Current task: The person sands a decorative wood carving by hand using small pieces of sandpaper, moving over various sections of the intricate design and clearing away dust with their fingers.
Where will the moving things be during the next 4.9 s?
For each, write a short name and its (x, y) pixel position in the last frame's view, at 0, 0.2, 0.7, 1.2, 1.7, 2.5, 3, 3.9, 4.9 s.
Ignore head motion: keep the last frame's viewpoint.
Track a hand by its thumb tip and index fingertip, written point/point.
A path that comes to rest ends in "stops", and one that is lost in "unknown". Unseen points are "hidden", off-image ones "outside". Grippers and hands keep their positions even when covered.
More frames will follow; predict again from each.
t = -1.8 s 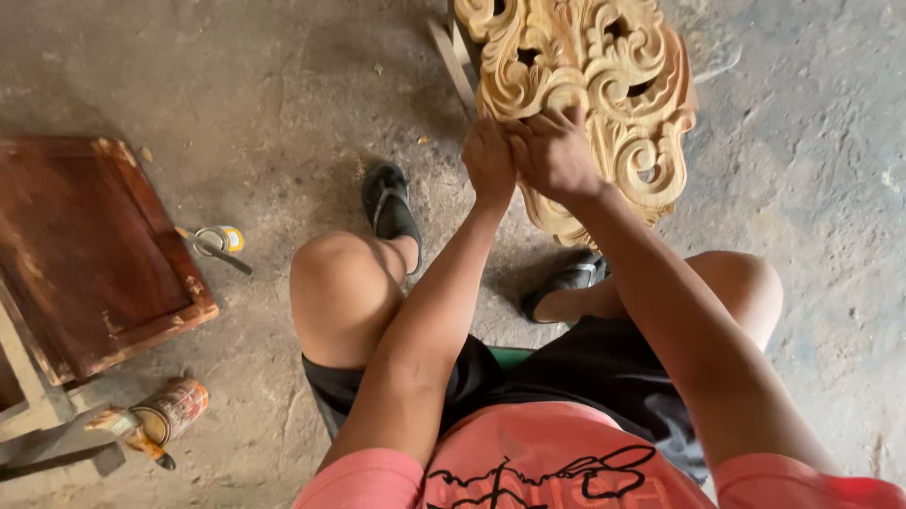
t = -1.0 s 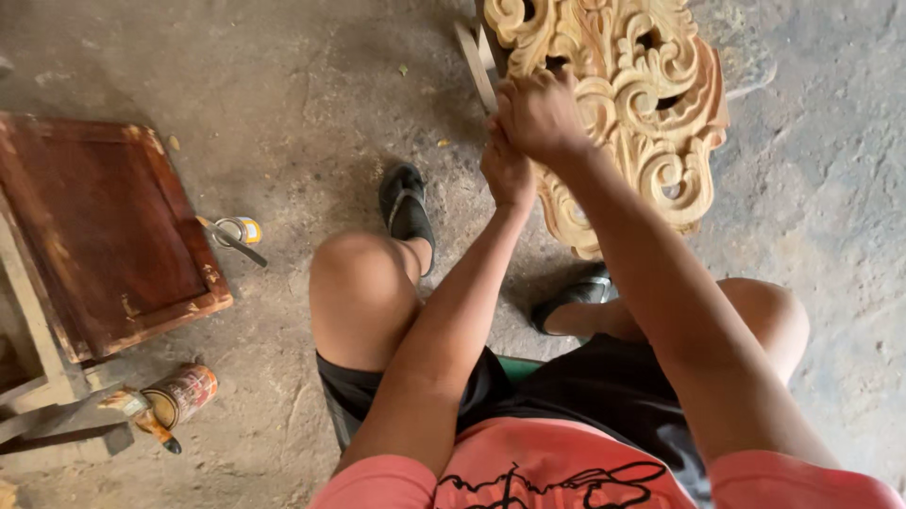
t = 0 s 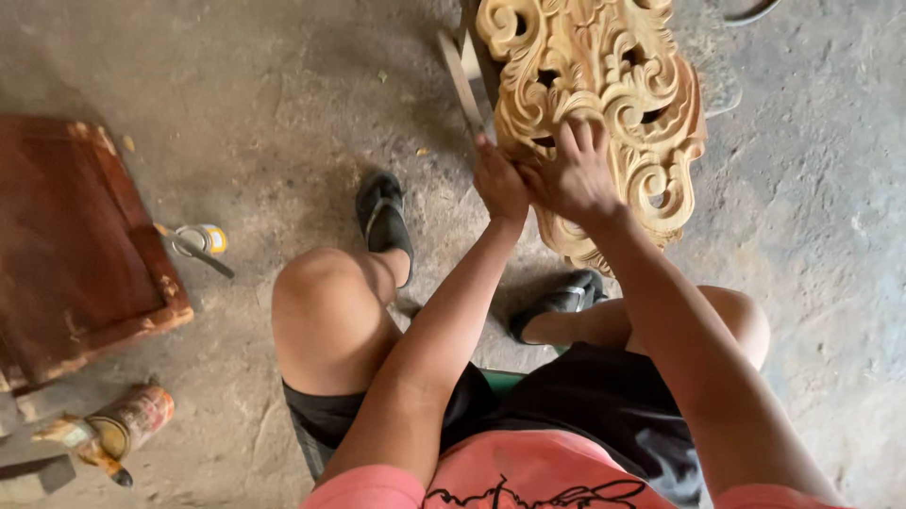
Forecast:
small reddish-brown sandpaper piece: hidden hidden hidden (586, 227) (580, 215) (539, 127) hidden hidden (563, 221)
left hand: (481, 133)/(506, 128) (482, 127)/(519, 139) (498, 114)/(511, 111) (578, 255)/(560, 209) (567, 222)/(570, 214) (548, 140)/(543, 125) (558, 66)/(546, 69) (586, 78)/(573, 76) (574, 239)/(577, 209)
right hand: (520, 167)/(517, 148) (503, 140)/(500, 117) (545, 164)/(535, 145) (616, 220)/(602, 213) (576, 235)/(563, 214) (601, 182)/(633, 142) (598, 182)/(634, 144) (598, 180)/(632, 141) (574, 219)/(569, 196)

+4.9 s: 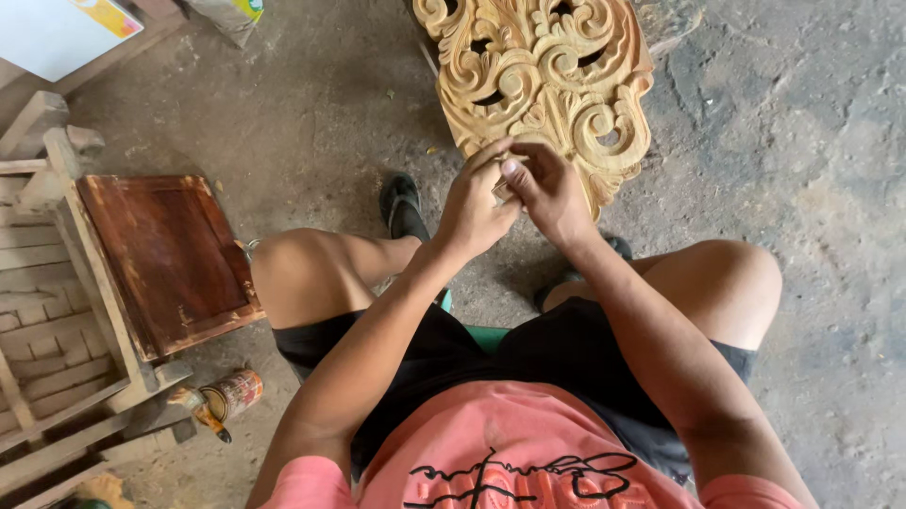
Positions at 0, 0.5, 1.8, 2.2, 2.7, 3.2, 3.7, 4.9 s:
small reddish-brown sandpaper piece: (505, 175) (602, 138) (662, 332) outside outside (556, 387) (522, 180) hidden
left hand: (521, 189)/(517, 162) outside/(520, 508) outside outside outside (394, 457)/(392, 453) (528, 199)/(529, 212) (545, 105)/(528, 71)
right hand: (508, 169)/(510, 153) (583, 134)/(591, 112) (690, 339)/(687, 349) (635, 474)/(638, 483) (621, 492)/(629, 496) (562, 383)/(583, 383) (548, 212)/(523, 180) outside/(668, 26)

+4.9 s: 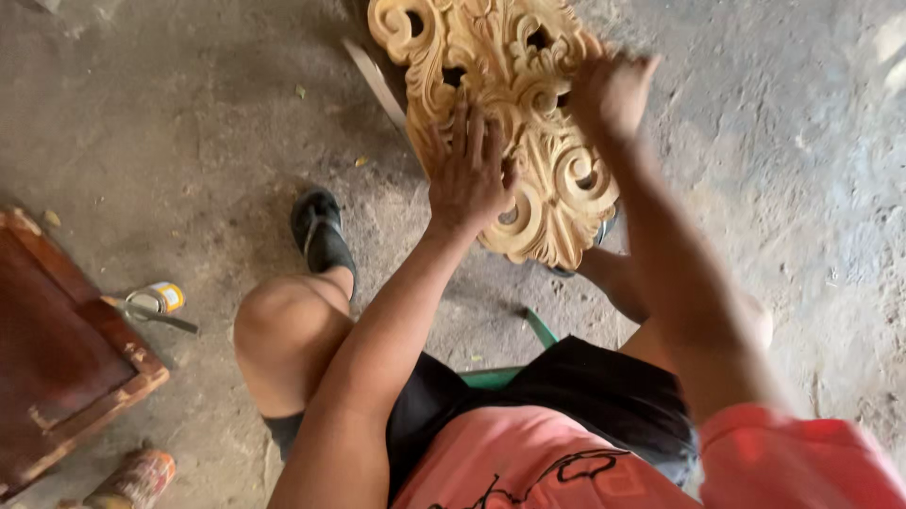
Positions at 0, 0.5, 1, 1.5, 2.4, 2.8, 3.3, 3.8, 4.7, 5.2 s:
right hand: (593, 63)/(595, 93) (595, 103)/(603, 133) (597, 84)/(602, 109) (600, 96)/(606, 118) (577, 32)/(575, 47) (542, 77)/(537, 77) (504, 55)/(518, 86) (502, 67)/(501, 65) (498, 85)/(503, 60) (502, 61)/(519, 96)

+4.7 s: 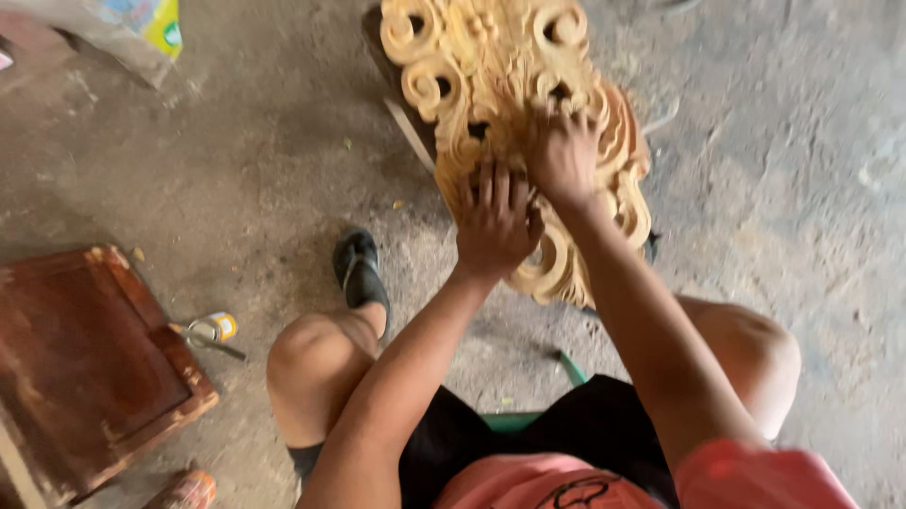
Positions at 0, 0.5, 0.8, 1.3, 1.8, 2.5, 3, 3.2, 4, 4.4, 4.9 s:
right hand: (524, 119)/(530, 94) (532, 92)/(550, 123) (532, 83)/(543, 91) (527, 128)/(537, 134) (525, 112)/(534, 104) (526, 106)/(533, 102) (557, 83)/(563, 104) (548, 63)/(551, 88) (507, 129)/(499, 102) (508, 122)/(498, 98) (478, 100)/(494, 89)

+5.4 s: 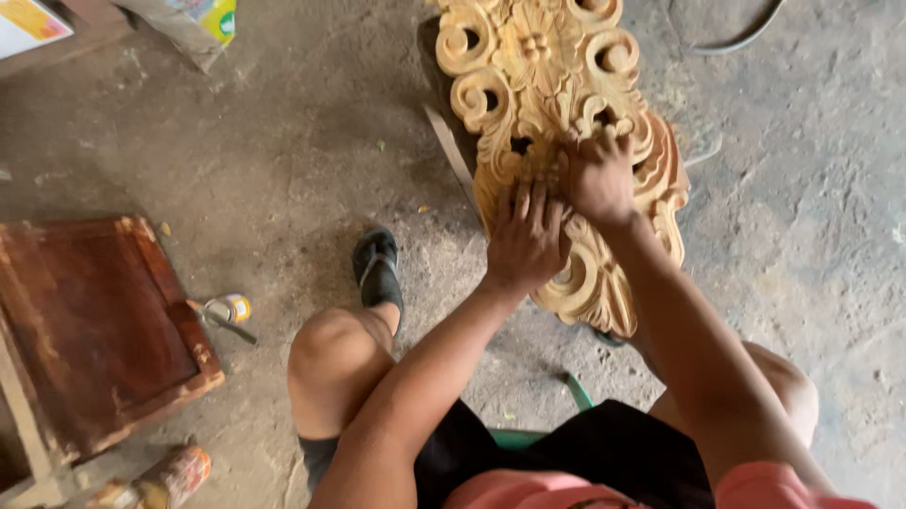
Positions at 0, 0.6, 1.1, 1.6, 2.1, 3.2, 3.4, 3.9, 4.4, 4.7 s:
small reddish-brown sandpaper piece: hidden hidden hidden hidden hidden (572, 300) (512, 295) (544, 170) (529, 175) (520, 177)
left hand: (564, 214)/(551, 174) (561, 212)/(548, 172) (555, 211)/(546, 171) (559, 211)/(546, 177) (558, 217)/(544, 184) (593, 339)/(585, 297) (526, 294)/(524, 277) (553, 188)/(561, 174) (512, 198)/(513, 188) (537, 191)/(532, 162)
right hand: (558, 150)/(555, 138) (550, 77)/(554, 68) (564, 100)/(557, 101) (570, 76)/(584, 75) (577, 68)/(583, 90) (594, 305)/(579, 295) (550, 317)/(552, 295) (617, 184)/(617, 169) (609, 183)/(641, 146) (608, 181)/(642, 143)

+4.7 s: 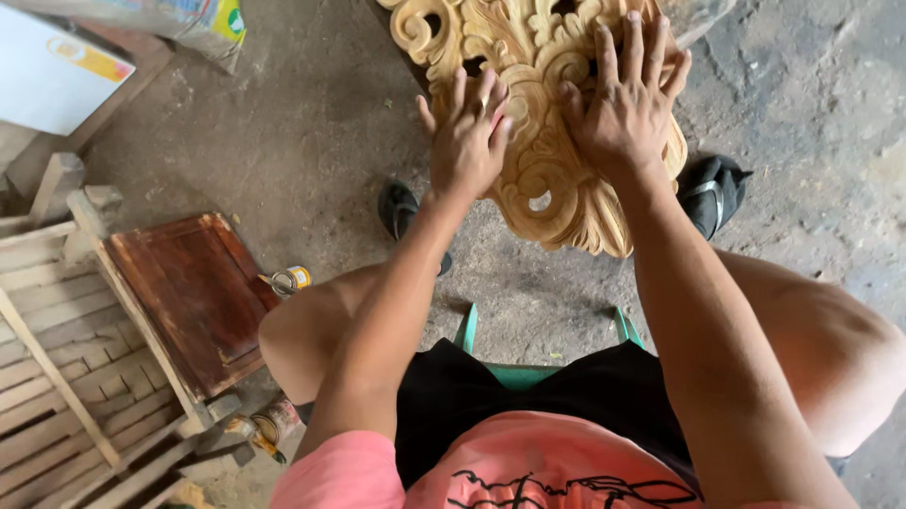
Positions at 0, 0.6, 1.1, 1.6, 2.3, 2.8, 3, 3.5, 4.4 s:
small reddish-brown sandpaper piece: (490, 107) (495, 98) (498, 67) (475, 117) (434, 70) (407, 38) (429, 66) (483, 134) (522, 159)
left hand: (510, 117)/(500, 87) (511, 101)/(503, 71) (504, 90)/(498, 61) (493, 113)/(493, 73) (494, 127)/(497, 91) (456, 99)/(449, 115) (486, 105)/(482, 78) (495, 137)/(490, 108) (520, 161)/(476, 127)
right hand: (568, 84)/(610, 25) (565, 82)/(605, 26) (567, 81)/(609, 26) (563, 90)/(608, 31) (564, 86)/(607, 26) (567, 82)/(614, 27) (568, 88)/(614, 31) (569, 99)/(612, 42) (528, 148)/(515, 122)

